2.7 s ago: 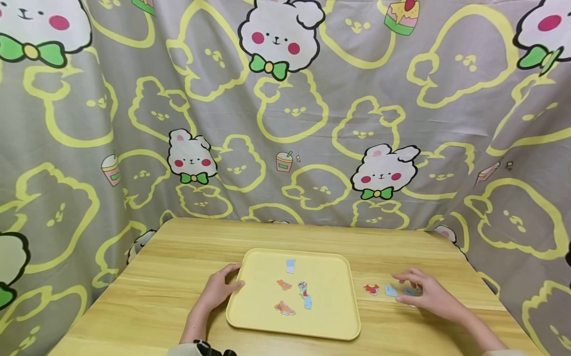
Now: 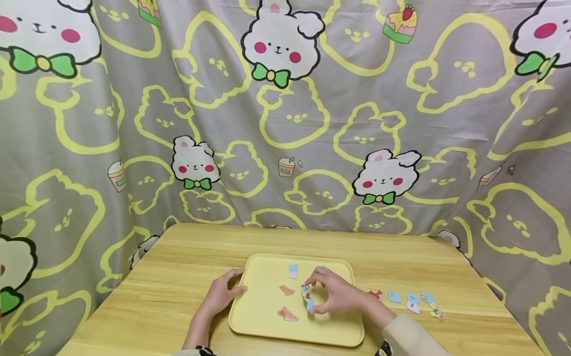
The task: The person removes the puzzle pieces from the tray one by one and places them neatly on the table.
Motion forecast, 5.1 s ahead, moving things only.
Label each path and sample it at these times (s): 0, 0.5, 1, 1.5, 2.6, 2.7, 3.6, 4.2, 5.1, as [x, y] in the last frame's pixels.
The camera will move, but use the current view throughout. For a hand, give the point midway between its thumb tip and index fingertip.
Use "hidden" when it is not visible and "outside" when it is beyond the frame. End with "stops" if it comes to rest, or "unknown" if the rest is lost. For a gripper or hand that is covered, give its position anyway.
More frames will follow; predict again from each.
long blue and red puzzle piece: [308, 299] [310, 292] [317, 291] [330, 293] [368, 308] [371, 310] [382, 320] stops
right hand: [306, 301] [308, 295] [316, 294] [329, 296] [367, 311] [370, 312] [380, 324] [381, 324] [324, 305]

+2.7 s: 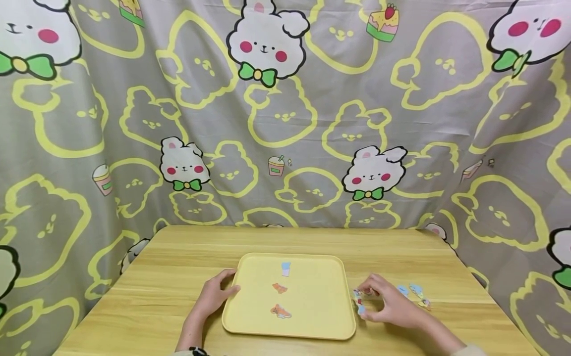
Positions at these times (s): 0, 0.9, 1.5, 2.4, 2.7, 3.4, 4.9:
long blue and red puzzle piece: [360, 304] [370, 312] stops
larger orange puzzle piece with pale edge: [281, 311] [281, 311] [281, 311] [281, 311] [281, 311] [278, 312] [284, 299]
right hand: [360, 305] [371, 317] [371, 317] [316, 301] [295, 305] [278, 315] [284, 305]

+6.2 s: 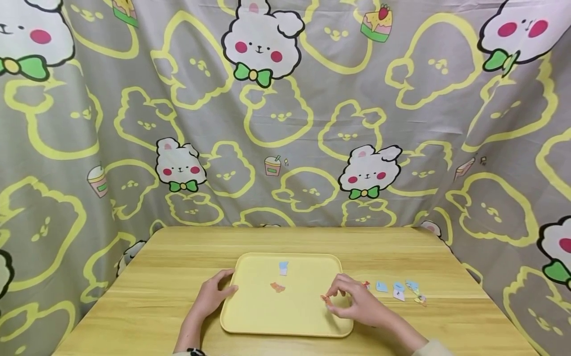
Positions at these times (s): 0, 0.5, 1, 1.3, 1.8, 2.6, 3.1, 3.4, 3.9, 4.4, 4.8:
larger orange puzzle piece with pale edge: [327, 301] [347, 301] [368, 301] [375, 301] [385, 301] stops
right hand: [328, 307] [349, 307] [369, 307] [377, 307] [388, 307] [387, 314] [384, 313] [384, 310] [363, 302] [332, 295] [312, 291]

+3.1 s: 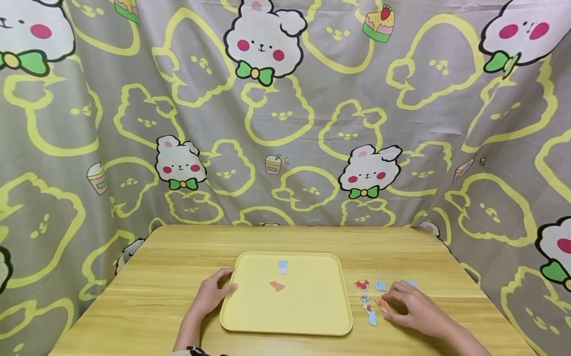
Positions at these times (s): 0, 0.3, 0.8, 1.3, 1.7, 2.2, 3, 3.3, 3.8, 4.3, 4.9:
right hand: [384, 311] [383, 308] [363, 301] [332, 294] [312, 290] [286, 287] [277, 292] [277, 292] [273, 292] [271, 288] [275, 286]

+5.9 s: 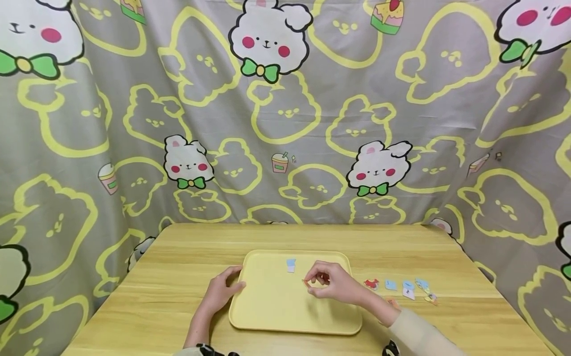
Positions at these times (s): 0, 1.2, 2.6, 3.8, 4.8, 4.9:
small orange puzzle piece: [307, 284] [348, 290] [405, 298] [413, 307] stops
right hand: [307, 291] [349, 296] [408, 306] [415, 314] [416, 306] [416, 304]

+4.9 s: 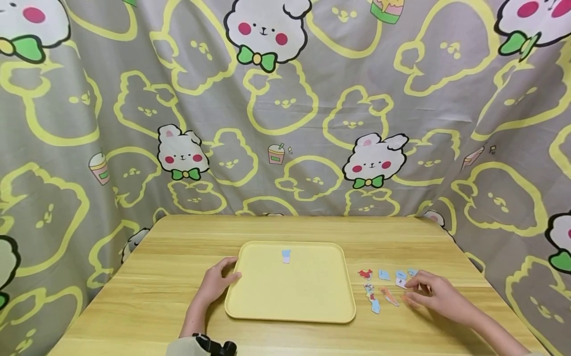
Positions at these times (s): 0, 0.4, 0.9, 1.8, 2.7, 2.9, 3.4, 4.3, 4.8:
right hand: [409, 295] [394, 287] [362, 274] [309, 261] [293, 261] [291, 261] [288, 261] [288, 262] [281, 259]

